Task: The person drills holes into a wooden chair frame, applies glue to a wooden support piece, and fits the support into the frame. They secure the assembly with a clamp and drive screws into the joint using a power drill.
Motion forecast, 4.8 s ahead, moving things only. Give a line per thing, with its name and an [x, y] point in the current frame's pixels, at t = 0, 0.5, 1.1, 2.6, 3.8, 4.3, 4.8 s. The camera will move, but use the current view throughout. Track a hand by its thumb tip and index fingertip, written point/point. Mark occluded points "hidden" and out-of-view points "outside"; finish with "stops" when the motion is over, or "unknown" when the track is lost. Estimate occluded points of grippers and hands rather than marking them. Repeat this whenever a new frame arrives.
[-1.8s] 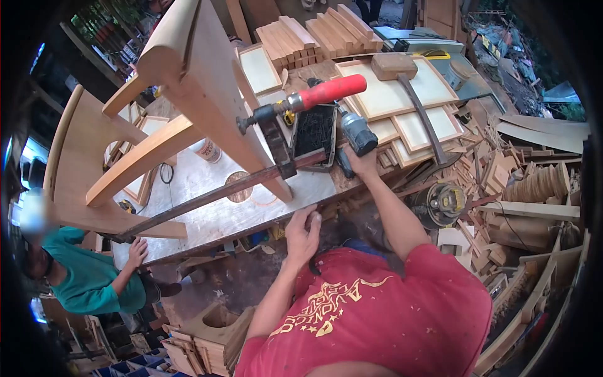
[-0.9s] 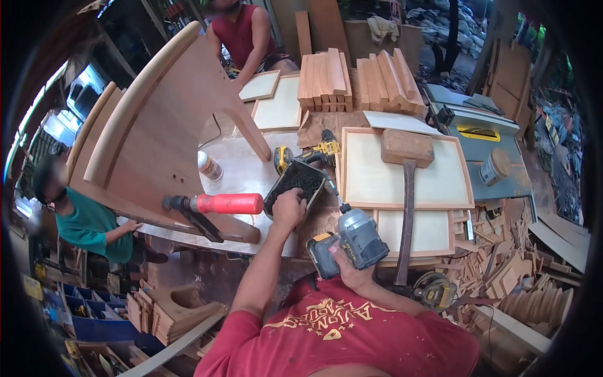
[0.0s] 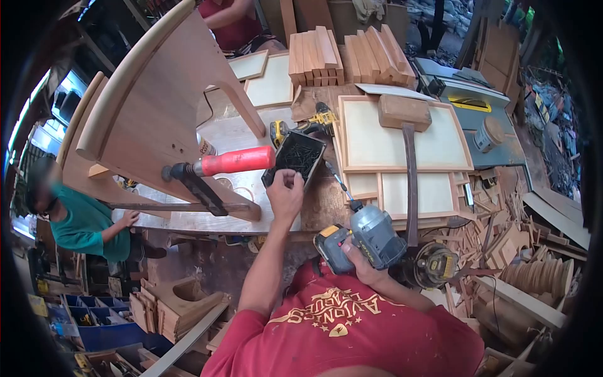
grey cordless impact driver: [367, 240] [370, 265] [362, 290] [437, 282] [422, 168] [341, 132] [319, 139]
black screw: hidden [311, 221] [309, 228] [385, 236] [297, 66] [216, 86] [203, 131]
left hand: [299, 174]/[295, 174] [317, 221]/[314, 223] [310, 236]/[318, 227] [393, 255]/[409, 237] [244, 276]/[240, 256] [182, 258]/[177, 247] [250, 223]/[243, 202]
right hand: [344, 248]/[348, 239] [347, 272]/[349, 262] [343, 292]/[352, 277] [413, 290]/[411, 272] [401, 190]/[387, 146] [323, 156]/[308, 135] [307, 167]/[289, 149]

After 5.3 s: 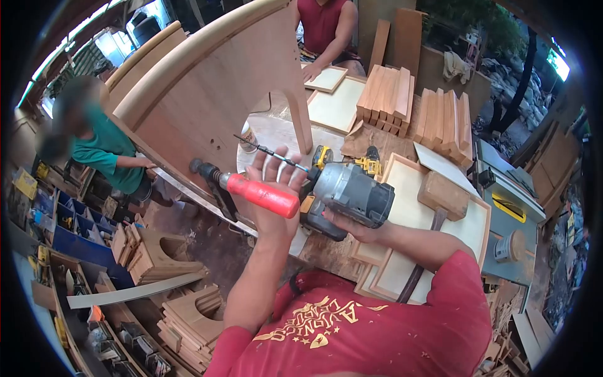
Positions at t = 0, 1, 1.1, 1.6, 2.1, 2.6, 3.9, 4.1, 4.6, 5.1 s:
grey cordless impact driver: [349, 195] [333, 191] [331, 190] [324, 184] [315, 181] [325, 186] [333, 182] [329, 179] [327, 177] [319, 176]
black screw: [244, 140] [222, 145] [221, 145] [219, 145] [218, 143] [217, 144] [221, 145] [220, 143] [222, 142] [216, 143]
left hand: [248, 168]/[265, 151] [231, 159]/[239, 148] [228, 158]/[236, 146] [223, 157]/[233, 146] [233, 159]/[239, 141] [202, 239]/[199, 221] [130, 126]/[145, 118] [136, 117]/[153, 108] [146, 114]/[163, 104] [148, 112]/[164, 103]
right hand: [329, 218]/[324, 199] [319, 218]/[315, 194] [317, 217]/[312, 194] [312, 213]/[311, 190] [311, 208]/[315, 191] [314, 220]/[308, 192] [312, 216]/[303, 193] [304, 209]/[289, 187] [306, 206]/[289, 185] [296, 211]/[275, 186]

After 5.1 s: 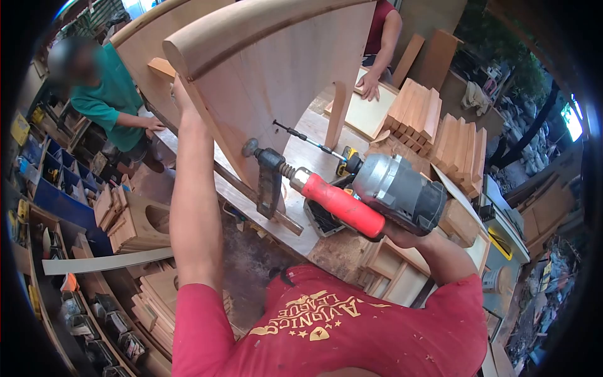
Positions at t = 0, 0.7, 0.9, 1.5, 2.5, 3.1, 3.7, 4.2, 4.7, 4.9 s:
grey cordless impact driver: [398, 194] [384, 185] [381, 184] [378, 182] [367, 179] [373, 175] [499, 219] [496, 245] [470, 299] [446, 315]
left hand: [179, 66]/[201, 59] [181, 66]/[200, 59] [183, 65]/[201, 59] [185, 66]/[202, 60] [188, 69]/[203, 64] [189, 65]/[197, 67] [228, 244]/[221, 231] [340, 204]/[335, 199] [342, 206]/[341, 201] [344, 202]/[346, 201]
right hand: [361, 224]/[348, 195] [353, 219]/[344, 187] [347, 209]/[334, 179] [345, 210]/[334, 183] [344, 207]/[336, 180] [347, 209]/[347, 182] [481, 221]/[491, 183] [484, 251]/[492, 210] [448, 307]/[469, 263] [422, 323]/[442, 285]

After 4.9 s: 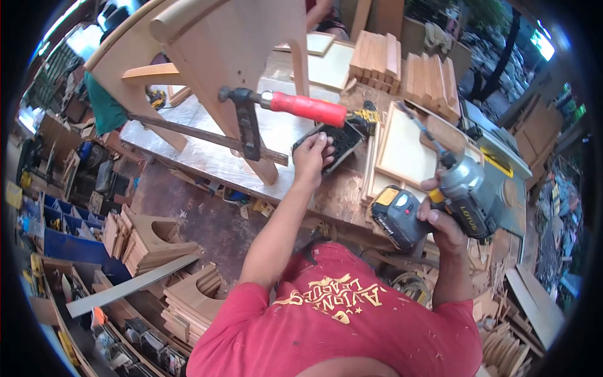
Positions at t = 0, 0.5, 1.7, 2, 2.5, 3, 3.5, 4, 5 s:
grey cordless impact driver: [452, 202] [419, 230] [358, 126] [352, 123] [346, 118] [346, 119] [352, 118] [337, 116] [328, 117]
black screw: hidden [351, 149] [269, 76] [265, 76] [261, 76] [254, 79] [249, 83] [244, 89] hidden
left hand: [324, 137]/[326, 137] [336, 142]/[342, 134] [280, 94]/[281, 80] [271, 90]/[271, 78] [281, 92]/[279, 81] [165, 151]/[154, 135] [161, 39]/[175, 22] [184, 50]/[178, 32] [180, 59]/[184, 42]
right hand: [430, 215]/[436, 173] [394, 243]/[397, 217] [351, 153]/[345, 125] [343, 150]/[337, 122] [337, 146]/[331, 116] [339, 149]/[331, 121] [340, 147]/[334, 125] [327, 148]/[315, 128] [311, 140]/[302, 125]

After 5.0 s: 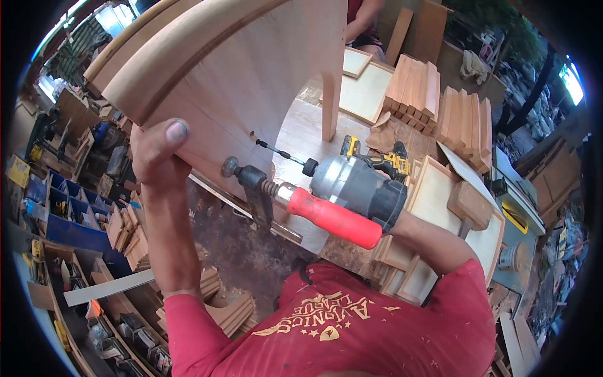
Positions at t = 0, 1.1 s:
left hand: [168, 129]/[180, 85] [176, 120]/[166, 71]
right hand: [333, 217]/[326, 199] [347, 226]/[345, 194]

